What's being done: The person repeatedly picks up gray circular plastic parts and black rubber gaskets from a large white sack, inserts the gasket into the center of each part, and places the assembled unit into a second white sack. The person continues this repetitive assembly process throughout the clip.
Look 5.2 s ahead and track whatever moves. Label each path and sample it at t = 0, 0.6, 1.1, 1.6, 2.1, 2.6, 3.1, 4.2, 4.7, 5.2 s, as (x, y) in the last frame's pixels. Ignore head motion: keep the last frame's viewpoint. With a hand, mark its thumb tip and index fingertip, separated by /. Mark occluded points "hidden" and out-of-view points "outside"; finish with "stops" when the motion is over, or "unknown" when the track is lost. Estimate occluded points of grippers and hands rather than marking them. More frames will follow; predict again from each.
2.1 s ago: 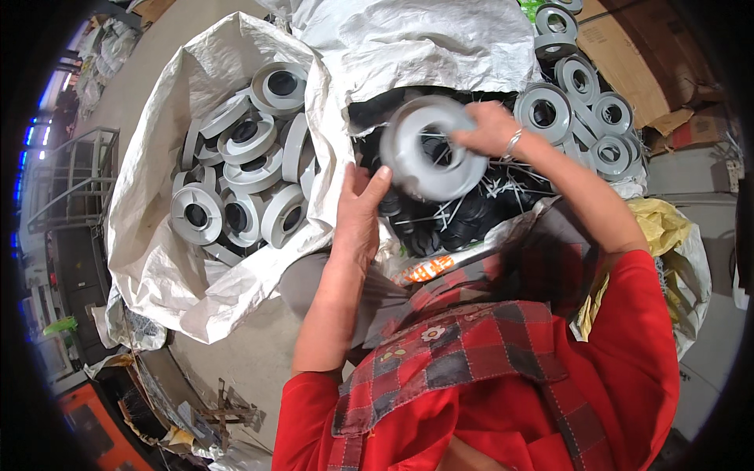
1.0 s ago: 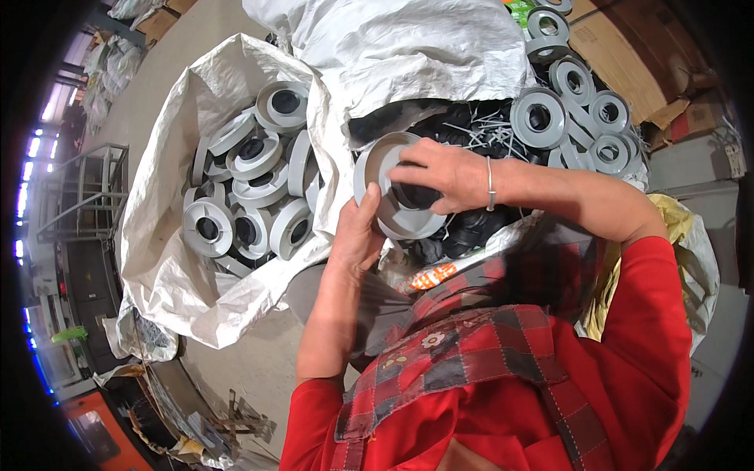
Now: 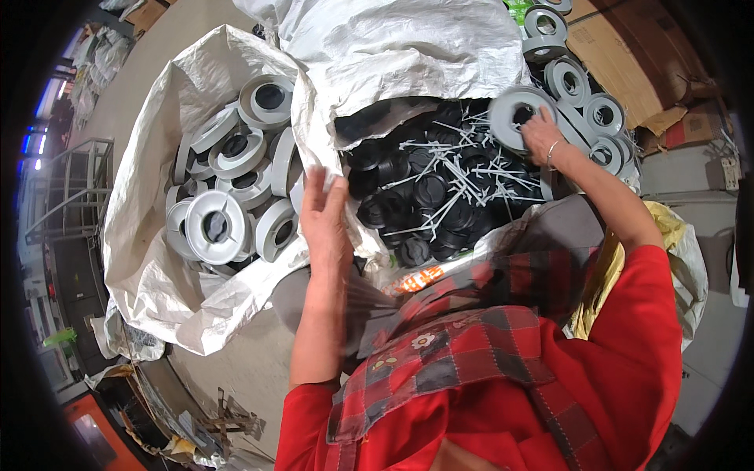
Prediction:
gray plastic ring: (522, 118) (340, 182) (391, 186) (394, 174) (252, 150) stops
gray plastic ring: (576, 124) (576, 124) (576, 124) (576, 124) (580, 126) (447, 167) (400, 162) (415, 165) (225, 129) (225, 129)
gray plastic ring: hidden (572, 134) (572, 134) (572, 134) (572, 134) (572, 134) (572, 134) (572, 134) (572, 133) (383, 153)
black rubber gasket: hidden hidden (404, 175) (411, 168) (247, 149) stops
black rubber gasket: hidden hidden hidden hidden hidden hidden (440, 137) (426, 163) (224, 127) (224, 127)
left hand: (340, 178)/(315, 168) (342, 179)/(338, 178) (373, 182)/(385, 174) (402, 197)/(399, 185) (333, 172)/(295, 155) (404, 172)/(406, 161) (395, 166)/(396, 158) (417, 185)/(417, 171) (340, 158)/(298, 144) (384, 161)/(380, 162)
right hand: (529, 152)/(524, 136) (436, 176)/(440, 171) (407, 208)/(409, 155) (420, 180)/(410, 182) (565, 121)/(583, 123) (454, 104)/(457, 132) (450, 127)/(454, 123) (439, 177)/(431, 146) (553, 131)/(570, 127) (441, 169)/(445, 157)

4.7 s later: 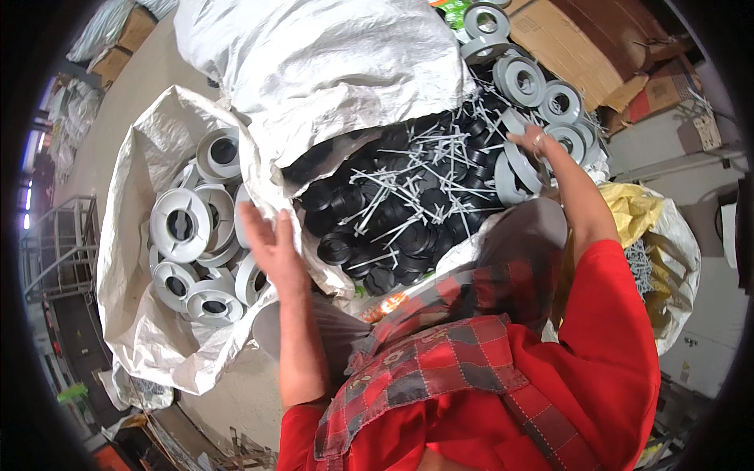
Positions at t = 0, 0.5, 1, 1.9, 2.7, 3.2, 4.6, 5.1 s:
gray plastic ring: (521, 130) (314, 204) (329, 207) (342, 205) (214, 301) stops
gray plastic ring: (523, 168) (523, 168) (523, 168) (523, 168) (400, 206) (359, 194) (372, 195) (195, 185)
black rubber gasket: hidden hidden (345, 196) (363, 204) hidden hidden hidden hidden
left hand: (278, 216)/(242, 207) (320, 208)/(320, 208) (316, 208)/(323, 198) (340, 227)/(339, 215) (362, 204)/(370, 196) (350, 199)/(355, 199) (361, 198)/(365, 191) (248, 199)/(197, 204)
right hand: (500, 132)/(519, 123) (385, 199)/(389, 186) (362, 214)/(366, 204) (365, 193)/(379, 227) (421, 131)/(424, 138) (498, 184)/(500, 162) (390, 197)/(405, 197) (491, 149)/(483, 137)

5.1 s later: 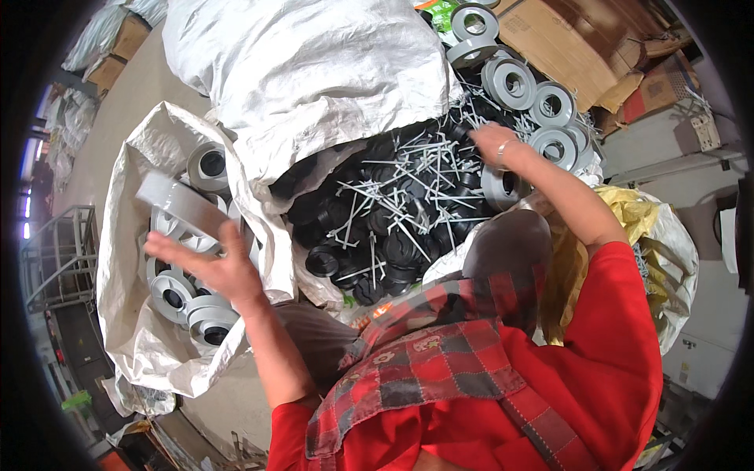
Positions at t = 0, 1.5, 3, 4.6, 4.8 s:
gray plastic ring: (183, 206) (204, 223) stops
gray plastic ring: (504, 185) (341, 200) (161, 213) (175, 185) (175, 185)
gray plastic ring: (512, 84) (512, 84) (512, 84) (301, 209) (298, 213)
black rubber gasket: hidden (352, 188) hidden (173, 185) (173, 185)
left hand: (233, 219)/(186, 223) (320, 197)/(338, 188) (189, 229)/(156, 237) (297, 207)/(299, 208) (293, 209)/(296, 209)
right hand: (482, 156)/(473, 144) (369, 201)/(355, 175) (405, 116)/(417, 96) (336, 146)/(349, 134) (334, 157)/(344, 153)

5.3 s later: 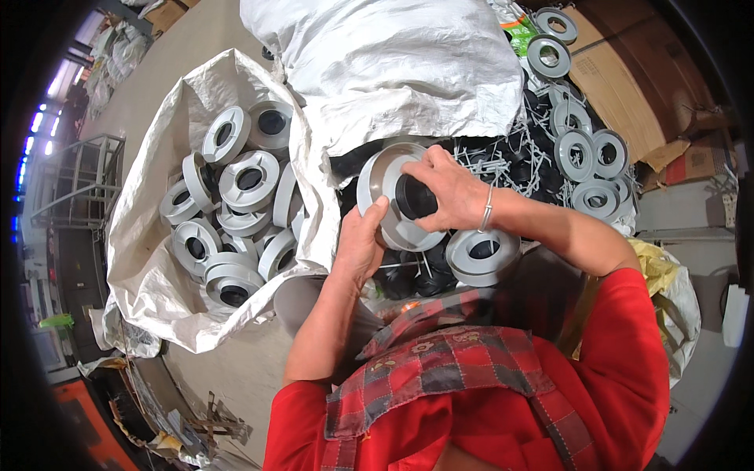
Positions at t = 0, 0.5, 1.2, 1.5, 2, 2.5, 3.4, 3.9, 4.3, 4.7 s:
gray plastic ring: (403, 197) (400, 192) (177, 266) stops
gray plastic ring: (482, 252) (482, 252) (457, 225) (437, 223) (421, 219) (444, 215) (437, 213) (341, 181) (239, 244) (239, 244)
gray plastic ring: (576, 154) (576, 154) (576, 154) (576, 154) (576, 154) (576, 154) (576, 154) (576, 154) (565, 155) (473, 194)
black rubber gasket: (416, 195) (422, 188) (177, 265) stops
black rubber gasket: hidden hidden hidden hidden (517, 139) (448, 209) (449, 207) (372, 219) (302, 230) (236, 242)
left hand: (384, 198)/(392, 186) (401, 221)/(398, 204) (438, 249)/(393, 194) (414, 223)/(423, 215) (426, 215)/(422, 211) (431, 216)/(439, 206) (447, 236)/(444, 218) (399, 220)/(369, 197) (388, 186)/(371, 164) (463, 199)/(462, 195)
right hand: (425, 219)/(406, 165) (412, 196)/(417, 185) (471, 219)/(470, 204) (485, 155)/(490, 163) (524, 167)/(522, 166) (460, 235)/(451, 188) (459, 232)/(453, 193) (484, 159)/(473, 185) (538, 169)/(555, 162) (511, 173)/(514, 161)

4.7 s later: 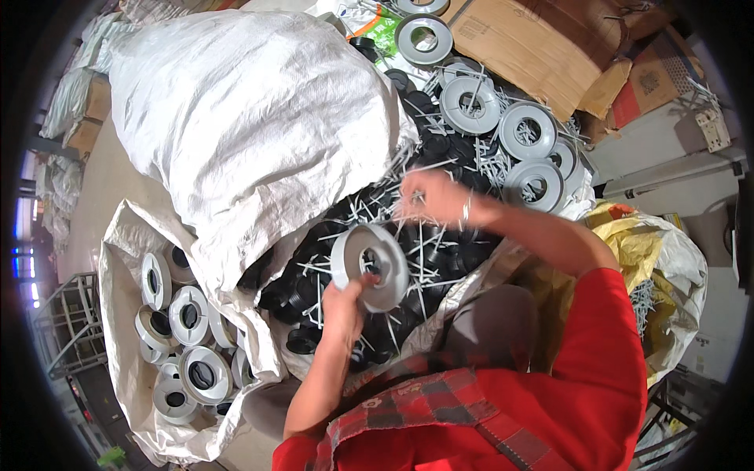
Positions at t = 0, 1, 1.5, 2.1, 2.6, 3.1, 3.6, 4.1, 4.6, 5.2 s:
gray plastic ring: (370, 267) (305, 296) (352, 274) (347, 298) (181, 375) stops
gray plastic ring: (470, 105) (470, 105) (470, 105) (470, 105) (423, 277) (334, 301) (339, 293) (331, 295) (145, 361) hidden
gray plastic ring: (533, 187) (533, 187) (533, 187) (533, 187) (533, 187) (533, 187) (533, 187) (533, 187) (533, 187) (353, 283)
black rubber gasket: hidden (427, 145) (377, 259) (370, 285) (258, 340) (176, 375) stops
black rubber gasket: hidden hidden hidden hidden hidden (339, 225) (332, 302) (338, 307) hidden hidden
left hand: (362, 278)/(364, 268) (299, 312)/(302, 306) (340, 305)/(340, 281) (328, 340)/(339, 328) (199, 361)/(181, 339) (345, 333)/(341, 327) (303, 322)/(317, 304) (317, 346)/(319, 320) (168, 366)/(136, 373) (330, 298)/(341, 289)
right hand: (407, 221)/(411, 199) (434, 162)/(428, 131) (376, 300)/(350, 251) (361, 333)/(334, 306) (426, 283)/(433, 259) (358, 252)/(361, 240) (341, 320)/(315, 282) (333, 316)/(368, 313) (472, 216)/(478, 193) (417, 228)/(411, 212)

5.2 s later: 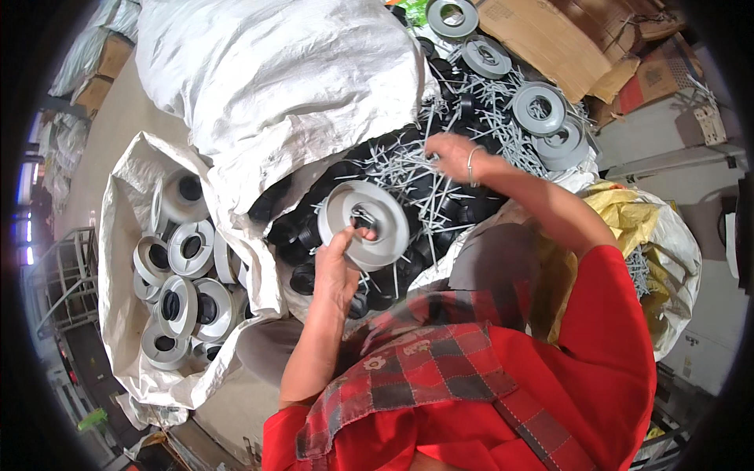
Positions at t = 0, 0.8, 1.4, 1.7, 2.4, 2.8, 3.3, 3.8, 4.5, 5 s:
gray plastic ring: (364, 225) (369, 218) (359, 229) (279, 209) (154, 239) (154, 239) (154, 239) (154, 239) (154, 239) hidden
gray plastic ring: (538, 108) (538, 108) (538, 108) (538, 108) (414, 183) (339, 209) (367, 212) (376, 240) (189, 222) (167, 245)
gray plastic ring: (560, 141) (560, 141) (560, 141) (560, 141) (560, 141) (560, 141) (560, 141) (560, 141) (560, 141) (465, 162)
black rubber gasket: hidden (385, 208) (377, 216) (302, 204) (152, 238) (152, 238) (152, 238) (152, 238) (152, 238) hidden
black rubber gasket: hidden hidden hidden hidden hidden hidden (383, 207) (391, 238) (249, 242) (166, 244)
left hand: (346, 226)/(356, 222) (342, 233)/(358, 216) (356, 248)/(357, 234) (309, 247)/(288, 231) (374, 194)/(390, 196) (337, 208)/(339, 206) (348, 222)/(361, 206) (347, 243)/(364, 231) (238, 245)/(208, 236) (380, 214)/(387, 208)
right hand: (433, 173)/(428, 160) (384, 249)/(383, 196) (375, 236)/(392, 237) (399, 179)/(408, 206) (440, 205)/(429, 177) (452, 116)/(456, 120) (396, 231)/(370, 180) (409, 256)/(366, 226) (453, 152)/(464, 142) (477, 207)/(472, 178)

